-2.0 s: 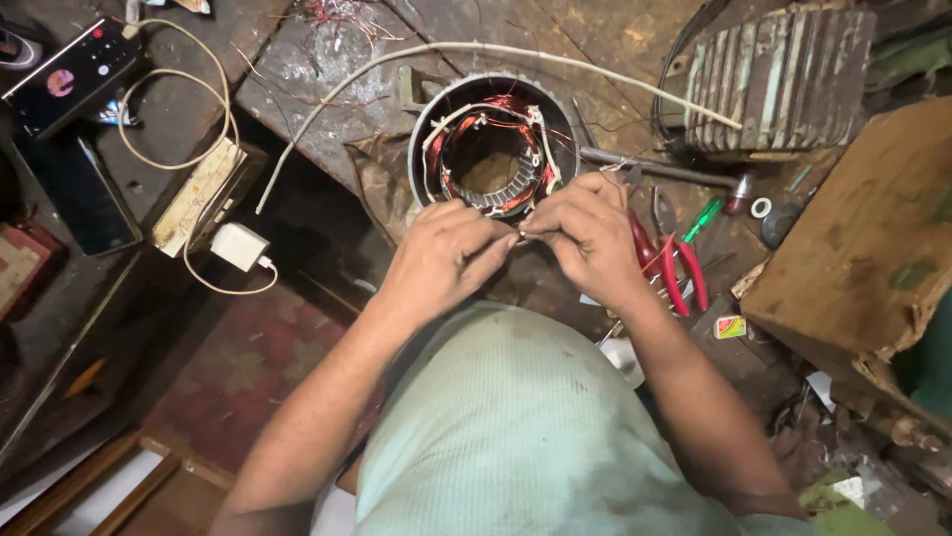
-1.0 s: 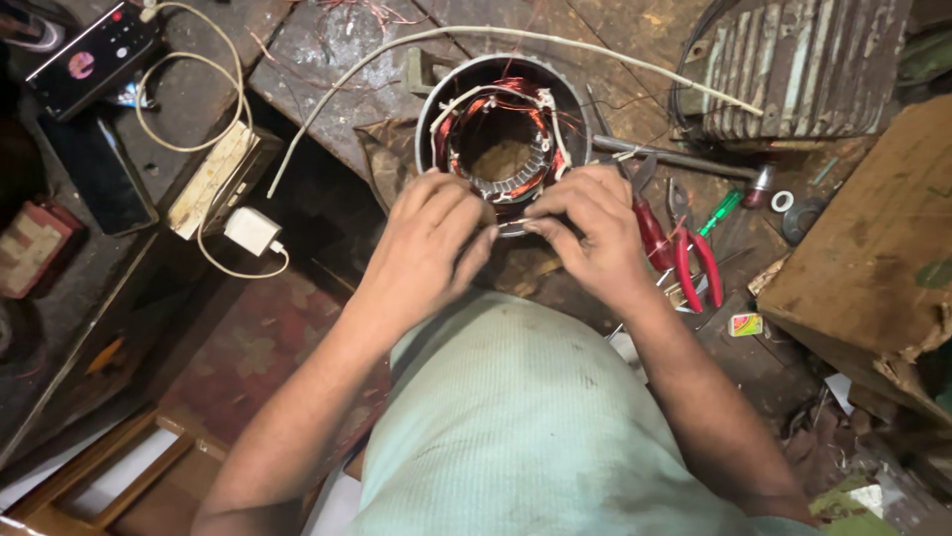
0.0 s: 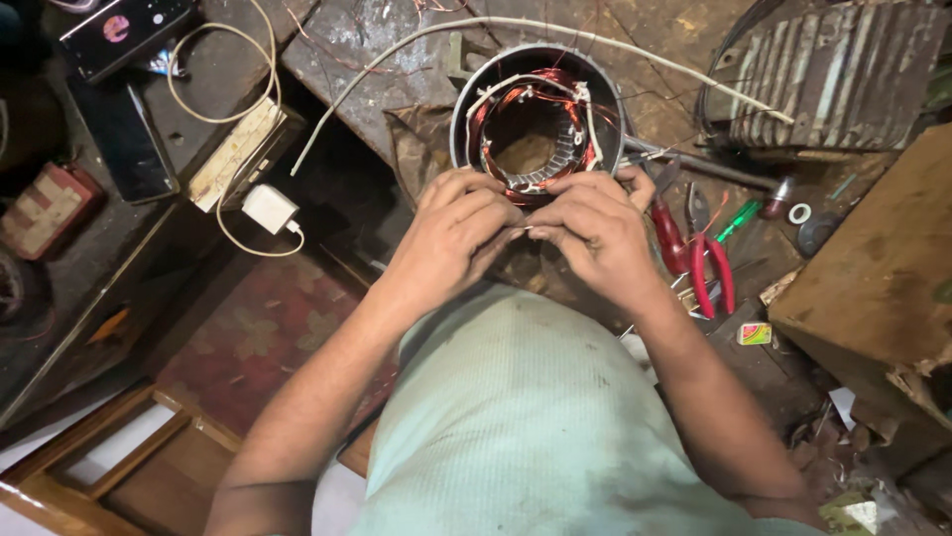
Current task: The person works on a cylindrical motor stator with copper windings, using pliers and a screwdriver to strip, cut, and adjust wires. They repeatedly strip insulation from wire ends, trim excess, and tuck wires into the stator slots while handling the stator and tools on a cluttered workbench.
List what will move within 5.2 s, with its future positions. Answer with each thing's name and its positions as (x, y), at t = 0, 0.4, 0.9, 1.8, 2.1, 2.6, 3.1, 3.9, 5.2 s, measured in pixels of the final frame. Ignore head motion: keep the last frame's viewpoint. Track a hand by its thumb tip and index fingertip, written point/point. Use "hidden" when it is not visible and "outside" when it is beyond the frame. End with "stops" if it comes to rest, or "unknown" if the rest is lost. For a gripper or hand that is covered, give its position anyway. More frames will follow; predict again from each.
left hand: (516, 236)/(514, 218) (507, 230)/(508, 200) (537, 221)/(535, 202) (538, 224)/(540, 211) (537, 227)/(541, 205) (538, 230)/(549, 205) (539, 221)/(546, 196) (532, 222)/(555, 193) (490, 193)/(447, 142)
right hand: (534, 231)/(538, 223) (552, 230)/(555, 210) (573, 221)/(576, 208) (575, 221)/(577, 210) (576, 213)/(583, 201) (578, 212)/(589, 193) (586, 210)/(592, 192) (618, 197)/(590, 173) (643, 152)/(644, 132)

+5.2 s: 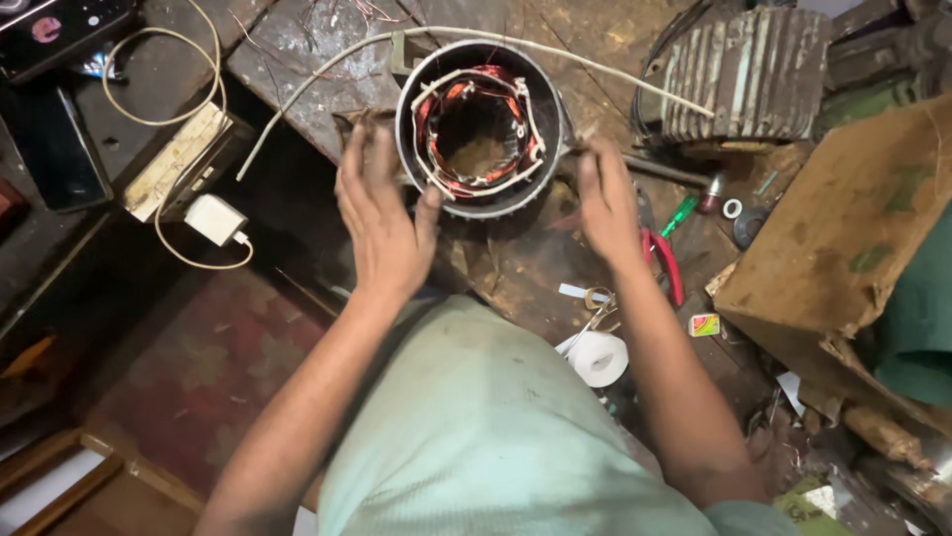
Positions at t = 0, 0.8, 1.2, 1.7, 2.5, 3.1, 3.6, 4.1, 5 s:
motor stator with copper windings: (479, 130) (471, 154) (474, 168) (474, 162) (470, 156) (471, 154) (469, 154) (473, 159) (476, 162)
left hand: (437, 187)/(393, 137) (425, 79)/(436, 52) (512, 171)/(536, 144) (441, 25)/outside (461, 156)/(448, 122) (397, 235)/(403, 223) (399, 272)/(414, 258) (432, 189)/(467, 181) (449, 247)/(450, 228)
right hand: (583, 150)/(582, 133) (554, 242)/(529, 235) (556, 296)/(538, 283) (550, 267)/(522, 261) (546, 311)/(539, 302) (500, 292)/(502, 276) (499, 189)/(499, 175) (481, 300)/(471, 293) outside/(494, 517)

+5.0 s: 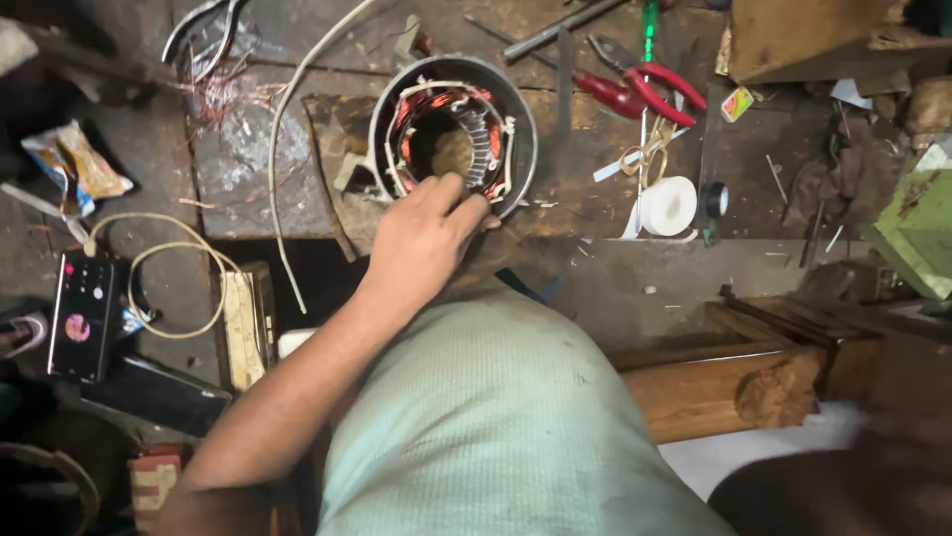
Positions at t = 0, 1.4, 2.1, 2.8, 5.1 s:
left hand: (487, 226)/(477, 211) (494, 181)/(467, 182) (529, 257)/(508, 250) (538, 301)/(537, 289) (394, 304)/(383, 301)
right hand: (721, 435)/(724, 408) (544, 182)/(545, 175) (561, 265)/(560, 255) (644, 231)/(637, 216) outside

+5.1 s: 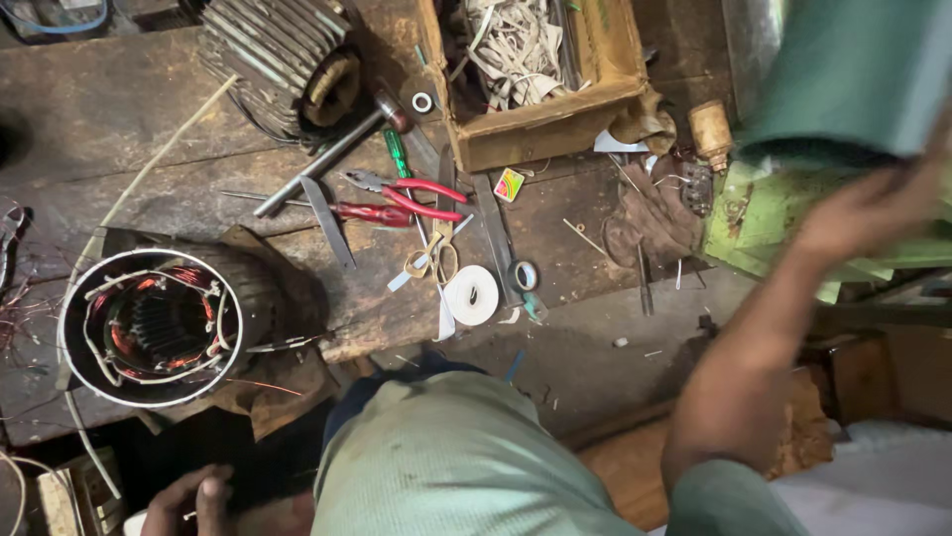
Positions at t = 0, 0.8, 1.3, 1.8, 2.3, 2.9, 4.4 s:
long thick cream insulation sleeve: (92, 243) (92, 243) (92, 243) (92, 243) (72, 234) (9, 155) outside
rolled green insulation sheet: (848, 82) (638, 166) stops
left hand: (212, 468)/(209, 465) (218, 491)/(210, 484) (175, 505)/(171, 498) (130, 449)/(119, 442) (77, 399)/(42, 388) outside (215, 419)/(218, 402)
right hand: (915, 157)/outside (549, 149)/(541, 124) (377, 294)/(362, 284) (437, 136)/(450, 122) (407, 319)/(409, 304) (404, 358)/(404, 344) (439, 277)/(440, 268)

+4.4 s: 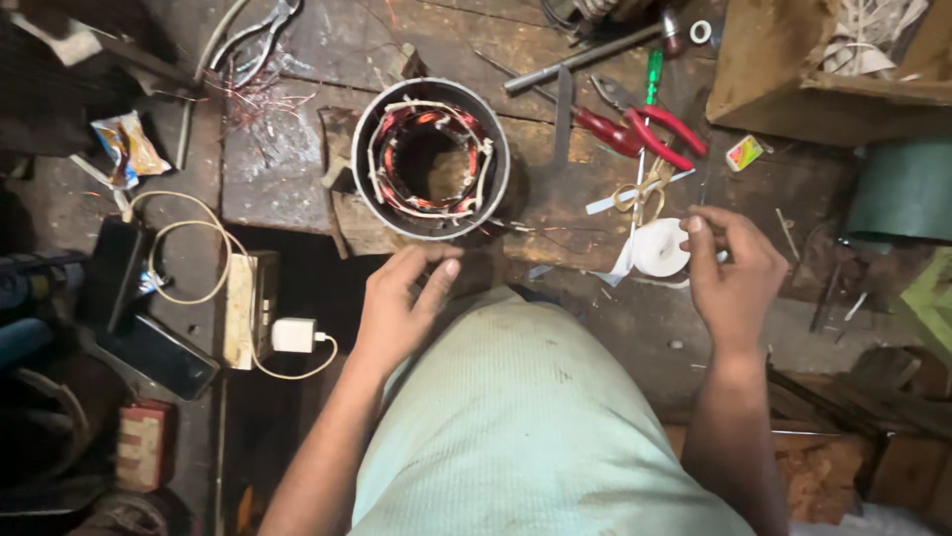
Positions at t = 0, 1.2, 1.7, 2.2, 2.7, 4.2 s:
thin white insulation sleeve: hidden (613, 141) (636, 269) (550, 283) (538, 244) (665, 180)
left hand: (453, 267)/(452, 253) (482, 324)/(475, 314) (576, 350)/(554, 271) (443, 281)/(437, 265) (427, 211)/(436, 199) (614, 179)/(603, 165)
right hand: (695, 220)/(696, 211) (620, 196)/(599, 176) (656, 283)/(661, 271) (594, 296)/(594, 277) (568, 261)/(564, 244) (669, 166)/(652, 182)

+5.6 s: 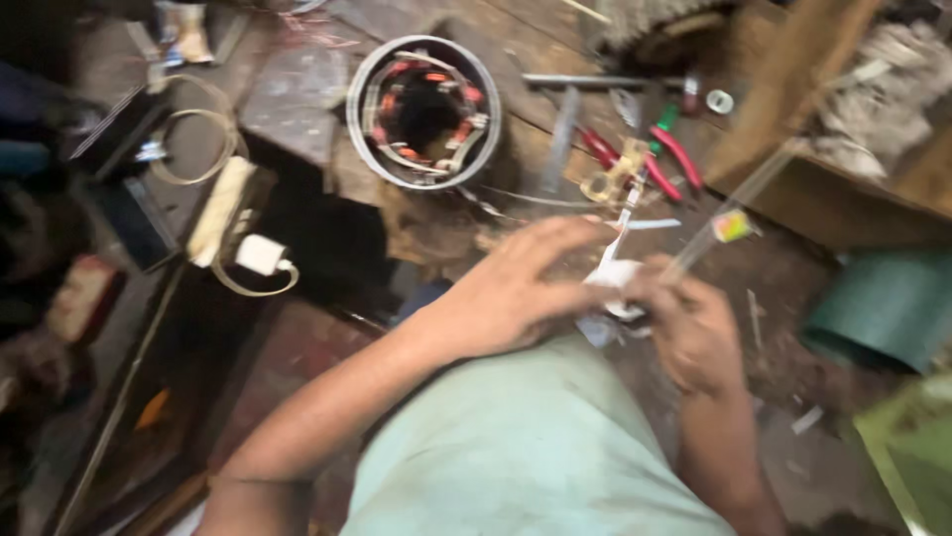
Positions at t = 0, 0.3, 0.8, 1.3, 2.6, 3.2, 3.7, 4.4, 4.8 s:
thin white insulation sleeve: (729, 208) (751, 204) (651, 189) (546, 173) (665, 293) (672, 312) (594, 363) (647, 266) (604, 240)
left hand: (558, 314)/(592, 292) (438, 204)/(445, 160) (523, 308)/(528, 312) (466, 222)/(468, 205) (478, 275)/(464, 264) (475, 280)/(466, 273) (480, 282)/(460, 261) (477, 221)/(472, 213) (450, 188)/(450, 177)
right hand: (651, 289)/(634, 292) (675, 270)/(664, 270) (493, 249)/(480, 207) (517, 236)/(519, 214) (567, 287)/(579, 273) (551, 293)/(561, 284) (530, 292)/(550, 286) (523, 254)/(529, 247) (506, 219)/(514, 210)

